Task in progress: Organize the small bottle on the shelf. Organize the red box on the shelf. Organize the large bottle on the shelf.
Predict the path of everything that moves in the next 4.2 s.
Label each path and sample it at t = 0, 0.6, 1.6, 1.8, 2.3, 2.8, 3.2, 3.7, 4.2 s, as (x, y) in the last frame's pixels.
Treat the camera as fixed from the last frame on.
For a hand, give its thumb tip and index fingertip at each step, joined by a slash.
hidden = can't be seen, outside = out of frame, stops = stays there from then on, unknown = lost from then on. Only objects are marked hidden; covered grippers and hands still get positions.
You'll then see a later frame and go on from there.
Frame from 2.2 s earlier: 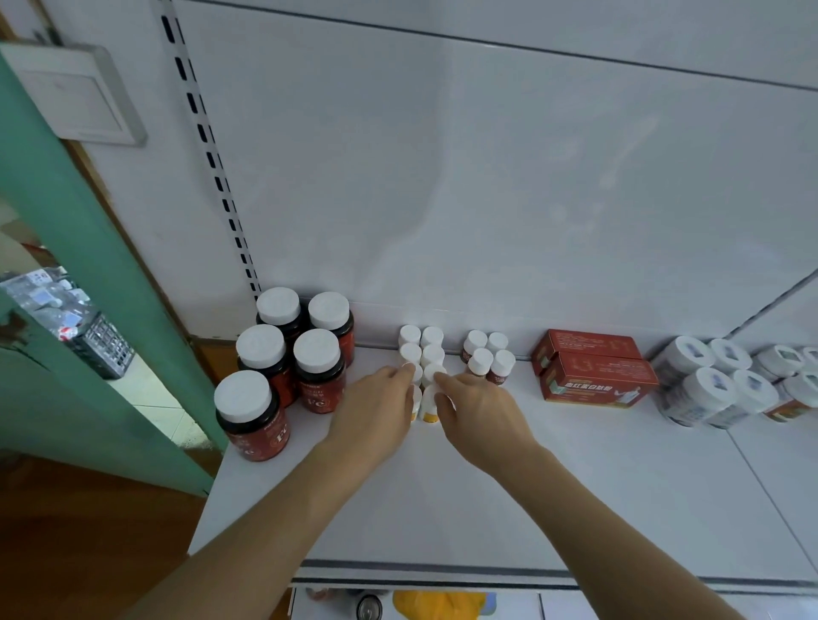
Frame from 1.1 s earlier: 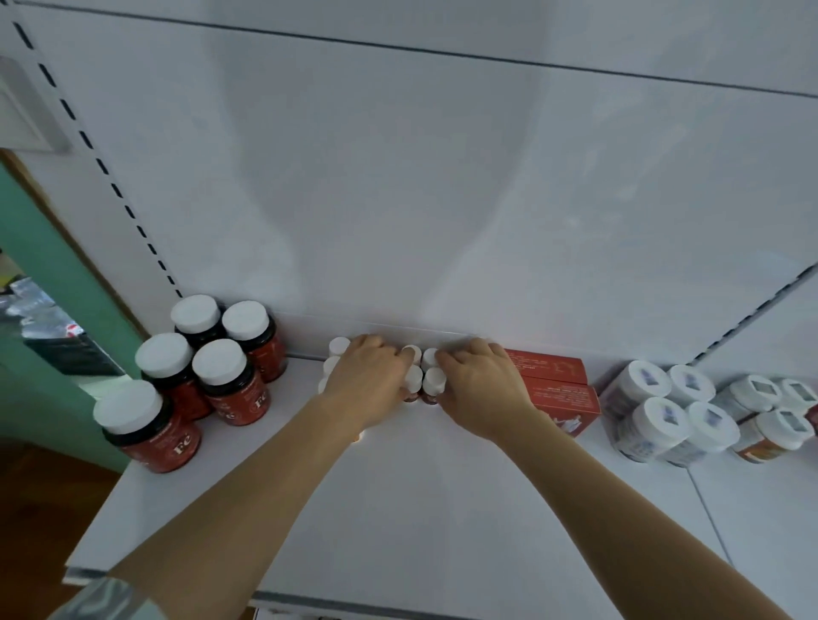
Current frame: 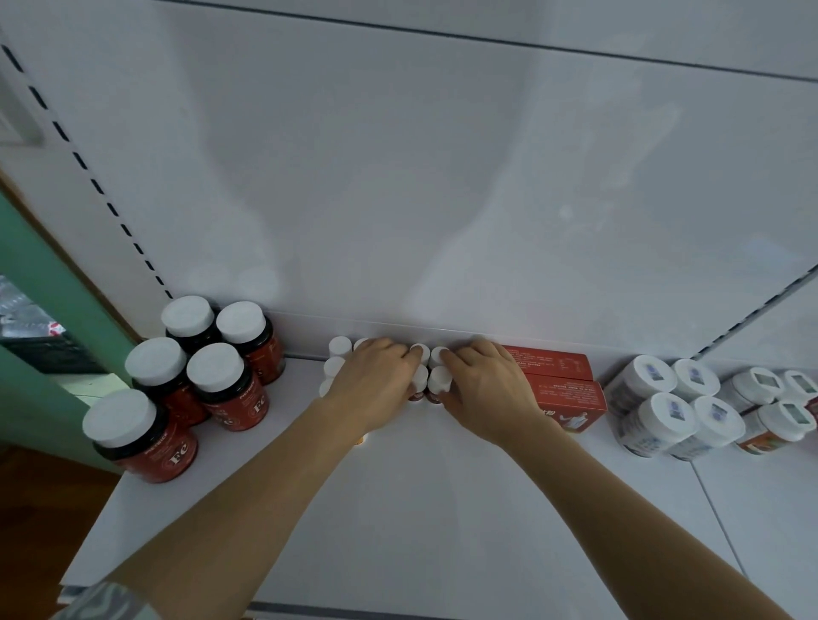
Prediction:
dark red flat boxes: (560, 387) (560, 387) (533, 385) (533, 385) (535, 385) stops
left hand: (410, 379)/(415, 354) (410, 378)/(407, 360) (524, 402)/(509, 355) (520, 400)/(506, 355) (517, 397)/(504, 355) (570, 374)/(544, 335) (693, 440)/(667, 376) (669, 431)/(650, 366) (675, 436)/(650, 365)
right hand: (445, 385)/(449, 365) (450, 386)/(455, 360) (565, 425)/(587, 377) (565, 423)/(585, 377) (565, 419)/(583, 372) (635, 401)/(648, 366) (717, 447)/(733, 368) (691, 437)/(697, 368) (698, 441)/(710, 367)

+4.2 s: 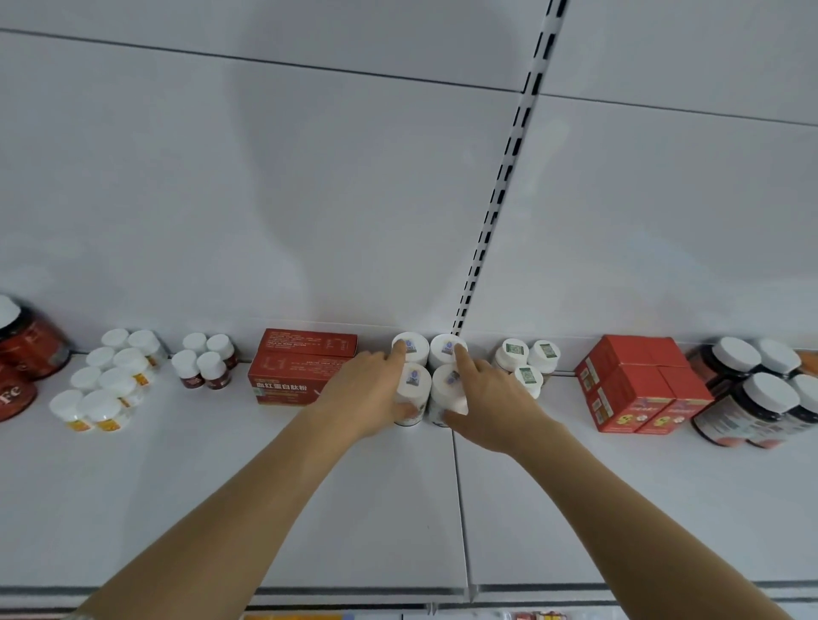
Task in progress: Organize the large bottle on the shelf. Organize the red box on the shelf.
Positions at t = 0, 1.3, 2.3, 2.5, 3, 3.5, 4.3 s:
bright red upright boxes: (642, 382) (642, 382) (642, 382) (642, 382) (627, 382) (621, 381) (637, 382)
left hand: (417, 402)/(404, 339) (531, 390)/(514, 352) (554, 365)/(526, 325) (617, 364)/(592, 320) (652, 411)/(628, 342) (638, 398)/(623, 339) (666, 398)/(636, 334)
right hand: (441, 405)/(458, 338) (557, 367)/(548, 348) (574, 374)/(574, 345) (637, 370)/(638, 345) (679, 414)/(680, 342) (661, 409)/(669, 342) (682, 404)/(698, 338)

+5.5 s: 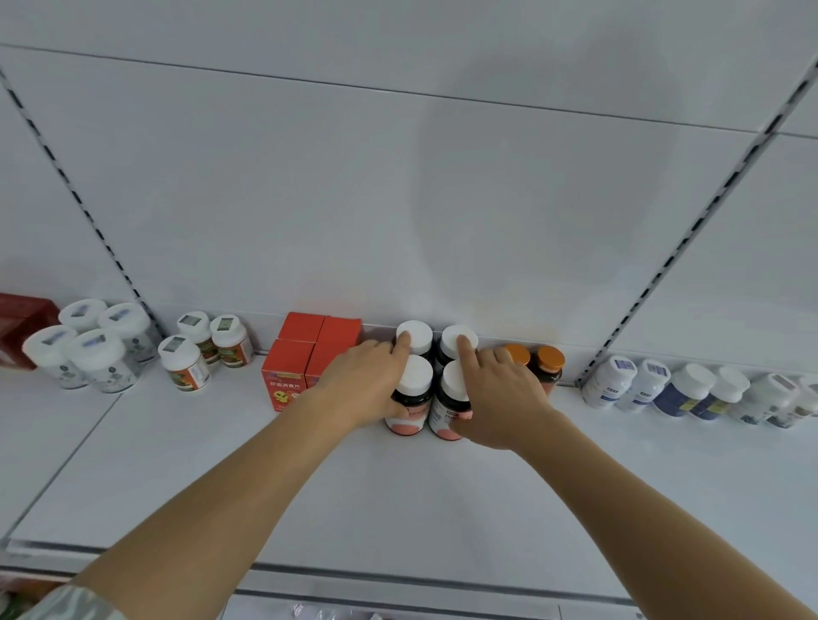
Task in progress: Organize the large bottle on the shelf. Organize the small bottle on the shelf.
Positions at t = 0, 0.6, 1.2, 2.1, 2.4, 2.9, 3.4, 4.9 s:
amber bottle with orange cap: (514, 358) (514, 358) (518, 363) (525, 370) stops
left hand: (409, 405)/(406, 325) (496, 359)/(482, 307) (513, 366)/(513, 353) (508, 370)/(517, 341) (560, 357)/(573, 323) (625, 379)/(622, 345) (615, 380)/(614, 347) (687, 400)/(686, 374)
right hand: (449, 412)/(464, 331) (514, 393)/(538, 319) (571, 381)/(561, 356) (578, 391)/(572, 368) (630, 374)/(636, 353) (663, 406)/(665, 381) (661, 401)/(661, 379) (747, 402)/(744, 384)

